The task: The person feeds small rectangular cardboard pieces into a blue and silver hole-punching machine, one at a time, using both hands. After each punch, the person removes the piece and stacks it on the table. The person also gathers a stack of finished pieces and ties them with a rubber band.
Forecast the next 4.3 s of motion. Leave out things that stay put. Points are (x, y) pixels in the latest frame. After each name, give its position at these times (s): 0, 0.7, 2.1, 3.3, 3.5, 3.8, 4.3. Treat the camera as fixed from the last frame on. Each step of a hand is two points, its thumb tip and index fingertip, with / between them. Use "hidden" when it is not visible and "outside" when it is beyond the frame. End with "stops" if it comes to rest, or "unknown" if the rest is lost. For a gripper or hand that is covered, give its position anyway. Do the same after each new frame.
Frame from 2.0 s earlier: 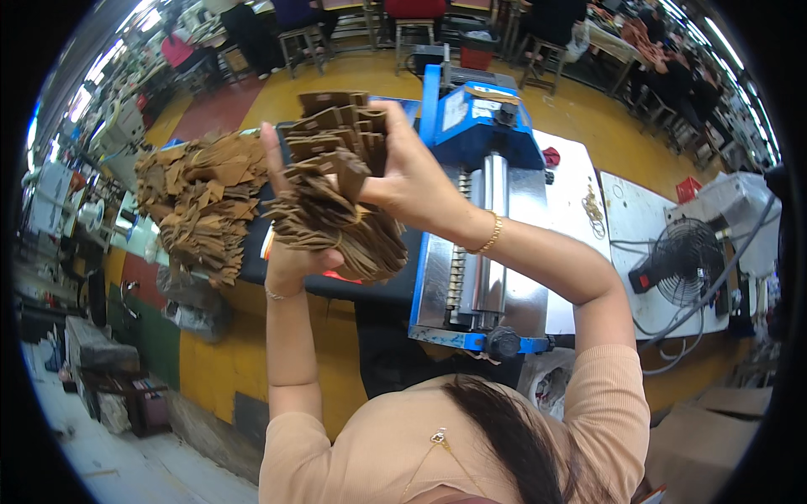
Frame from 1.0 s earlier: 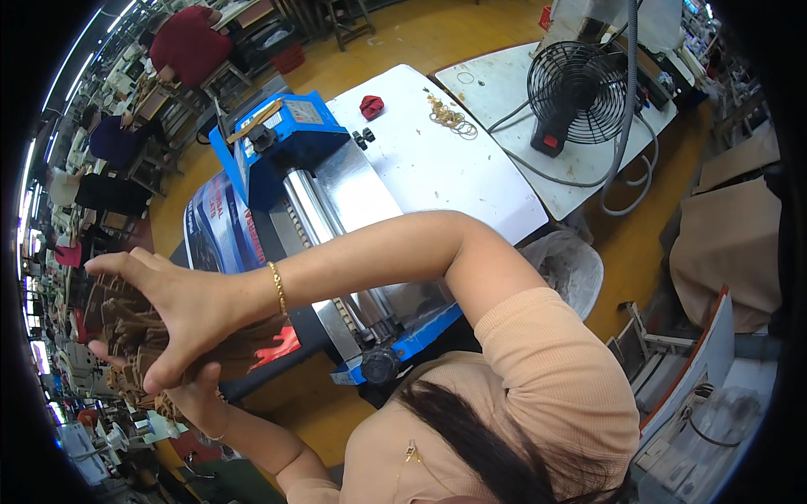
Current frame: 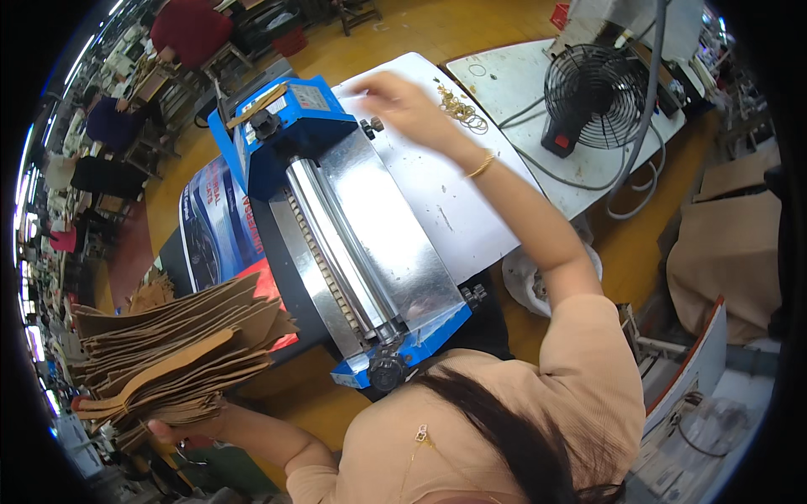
thick bundle of brown strips: (177, 355) (176, 397) (189, 371) (224, 389) (236, 406) (193, 402) (168, 391)
yellow rubber band: hidden (453, 104) hidden (185, 408) (197, 440) (162, 382) (184, 311)
left hand: (144, 419)/(128, 370) (155, 460)/(136, 419) (178, 428)/(151, 369) (181, 395)/(186, 334) (174, 401)/(181, 342) (180, 440)/(158, 401) (191, 450)/(154, 397)
right hand: (355, 110)/(350, 97) (451, 99)/(460, 100) (177, 250)/(172, 225) (205, 427)/(164, 406) (209, 455)/(191, 422) (118, 303)/(150, 307) (101, 180)/(115, 158)

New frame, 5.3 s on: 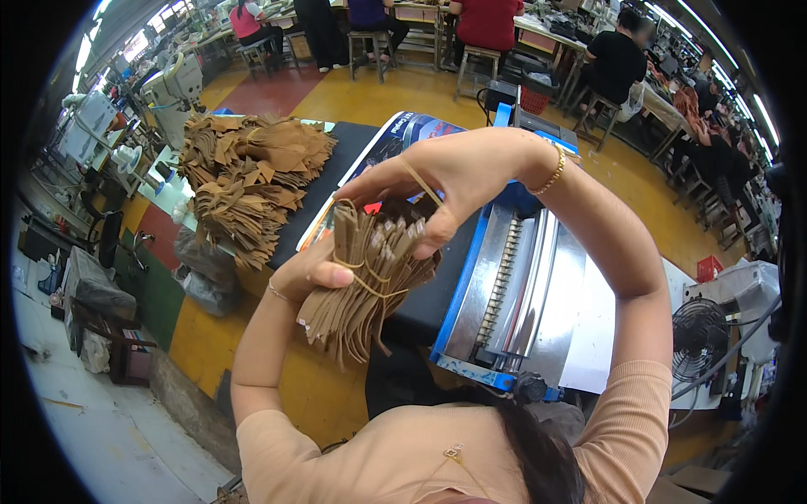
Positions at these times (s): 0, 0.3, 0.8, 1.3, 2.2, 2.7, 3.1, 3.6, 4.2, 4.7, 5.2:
thick bundle of brown strips: (368, 275) (365, 297) (326, 255) (318, 215) (301, 230) (254, 248) (220, 285) (211, 315) (211, 338) (236, 273) (381, 174)
red and blue printed sheet: (409, 204) (409, 204) (409, 204) (409, 204) (409, 204) (389, 206) (387, 210) (388, 218) (414, 267) (408, 252) (408, 252)
yellow rubber band: (385, 271) (383, 238) (329, 252) (333, 235) (288, 211) (249, 242) (210, 276) (196, 312) (195, 332) (230, 266) (384, 145)
left hand: (350, 281)/(393, 224) (373, 284)/(393, 245) (326, 244)/(299, 189) (389, 226)/(268, 175) (262, 241)/(254, 185) (223, 276)/(177, 227) (183, 303)/(159, 267) (167, 350)/(174, 320) (170, 370)/(175, 347) (198, 291)/(208, 270) (346, 143)/(378, 143)
right hand: (421, 261)/(348, 201) (388, 289)/(335, 249) (389, 277)/(408, 282) (406, 261)/(401, 244) (463, 246)/(453, 203) (376, 255)/(369, 223) (388, 272)/(377, 241) (344, 243)/(315, 222) (349, 295)/(337, 285) (400, 185)/(376, 162) (639, 327)/(644, 313)

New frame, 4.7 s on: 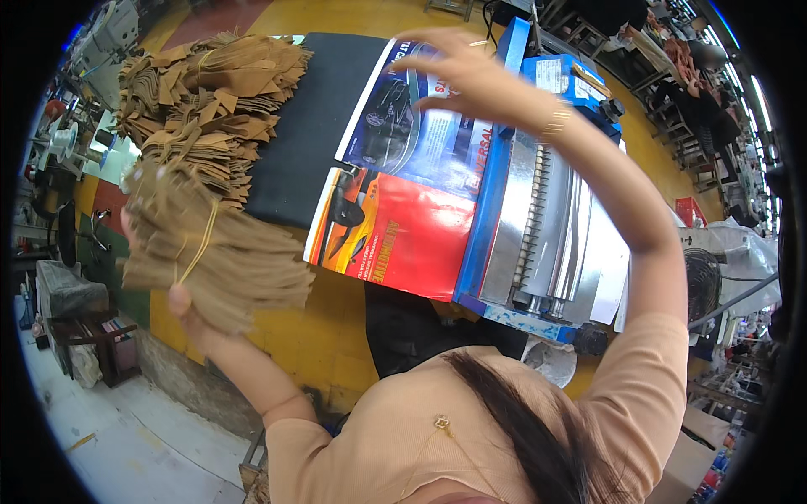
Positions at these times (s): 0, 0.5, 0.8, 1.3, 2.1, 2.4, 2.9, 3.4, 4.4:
thick bundle of brown strips: (212, 249) (413, 83) (461, 90) (461, 82) stops
bundle of tan strip packs: (202, 157) (202, 157) (202, 157) (202, 157) (202, 157) (202, 157) (202, 157) (205, 161) (262, 174)
yellow rubber band: (202, 243) (413, 48) (476, 55) (469, 59) (466, 54) hidden hidden hidden hidden
left hand: (168, 288)/(172, 247) (348, 47)/(385, 48) (468, 49)/(455, 34) (457, 39)/(448, 45) (451, 159)/(430, 118) (448, 165)/(427, 123) (255, 140)/(238, 133) (160, 138)/(162, 167) (188, 189)/(250, 125)
right hand: (421, 100)/(392, 70) (666, 277)/(672, 263) (669, 329)/(672, 321) (653, 326)/(656, 318) (626, 299)/(628, 287) (623, 298)/(624, 286) (643, 262)/(642, 254) (643, 254)/(642, 246) (536, 170)/(533, 151)

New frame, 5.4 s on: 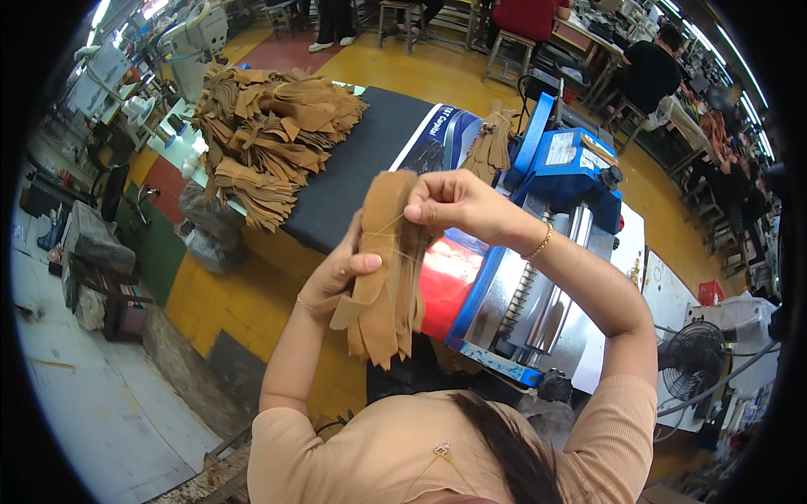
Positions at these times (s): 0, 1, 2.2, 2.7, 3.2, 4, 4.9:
bundle of tan strip packs: (385, 267) (338, 249) (346, 233) (363, 223) (405, 247) (414, 250) (404, 243)
small stack of brown strips: hidden hidden hidden hidden hidden (366, 247) (463, 206)
yellow rubber band: (393, 224) (417, 135) (640, 276) hidden hidden hidden hidden
left hand: (379, 259)/(386, 206) (325, 214)/(380, 187) (346, 226)/(316, 191) (373, 238)/(342, 182) (400, 225)/(384, 186) (380, 206)/(360, 196) (462, 203)/(461, 191)
right hand: (410, 211)/(416, 220) (416, 132)/(422, 147) (641, 262)/(642, 266) (632, 254)/(638, 242) (583, 273)/(584, 251) (599, 338)/(602, 323) (527, 236)/(525, 227)

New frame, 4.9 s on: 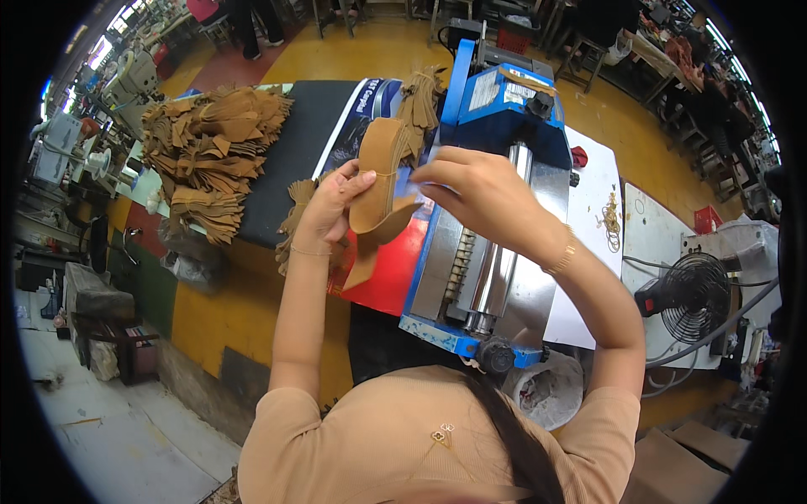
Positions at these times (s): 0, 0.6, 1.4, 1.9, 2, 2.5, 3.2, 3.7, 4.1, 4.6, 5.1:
small stack of brown strips: (378, 176) (367, 175) (358, 161) (379, 164) (380, 159) (371, 147) (383, 166) (396, 169) (380, 167) (385, 164) (388, 168)
yellow rubber band: (381, 174) (379, 154) (611, 214) hidden hidden hidden hidden hidden hidden hidden hidden
left hand: (371, 174)/(376, 161) (355, 163)/(369, 152) (376, 189)/(344, 147) (386, 187)/(356, 146) (387, 179)/(358, 141) (385, 166)/(352, 138) (371, 162)/(357, 130) (352, 156)/(357, 132) (377, 159)/(359, 125) (383, 167)/(357, 125) (370, 163)/(349, 126)
right hand: (432, 191)/(429, 182) (405, 151)/(409, 151) (614, 218)/(616, 219) (568, 170)/(572, 165) (482, 214)/(483, 206) (386, 183)/(388, 145) (394, 137)/(400, 128) (390, 135)/(401, 127) (382, 142)/(398, 125) (388, 141)/(397, 124) (387, 142)/(403, 115)

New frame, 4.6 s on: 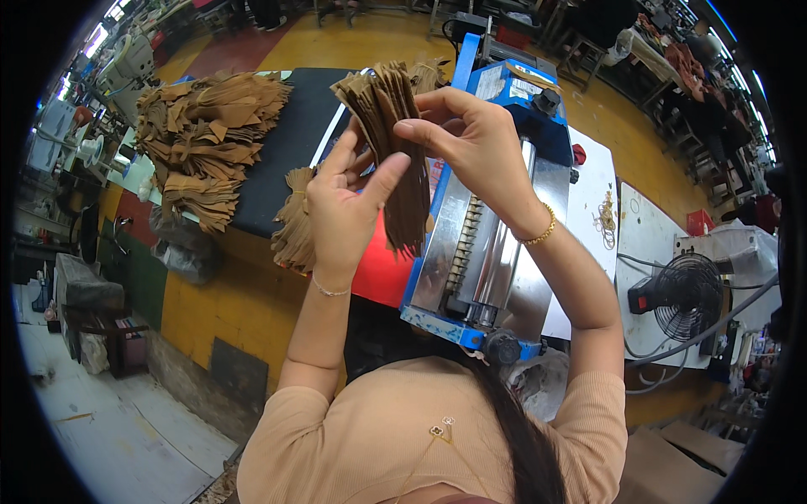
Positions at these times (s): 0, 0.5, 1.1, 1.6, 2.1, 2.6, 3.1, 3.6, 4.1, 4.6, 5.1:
bundle of tan strip packs: (294, 224) (294, 224) (294, 224) (294, 224) (294, 224) (294, 224) (294, 224) (294, 224) (294, 224) (294, 224) (328, 209)
small stack of brown strips: (395, 151) (398, 156) (404, 145) (387, 143) (394, 145) (402, 146) (406, 80) (716, 286) (604, 297) (570, 291) (573, 288)
left hand: (394, 154)/(367, 111) (380, 149)/(359, 112) (328, 140)/(319, 114) (393, 145)/(372, 118) (371, 133)/(320, 87) (326, 74)/(305, 40) (378, 82)/(345, 39) (665, 159)/(642, 60) (274, 147)/(280, 121) (258, 193)/(247, 181) (338, 198)/(315, 191)
right hand: (401, 128)/(409, 112) (399, 129)/(415, 103) (403, 117)/(421, 106) (405, 108)/(406, 104) (418, 101)/(411, 99) (418, 109)/(402, 61) (399, 62)/outside (694, 152)/(655, 98) (594, 286)/(586, 280) (536, 274)/(542, 262) (579, 222)/(579, 219)

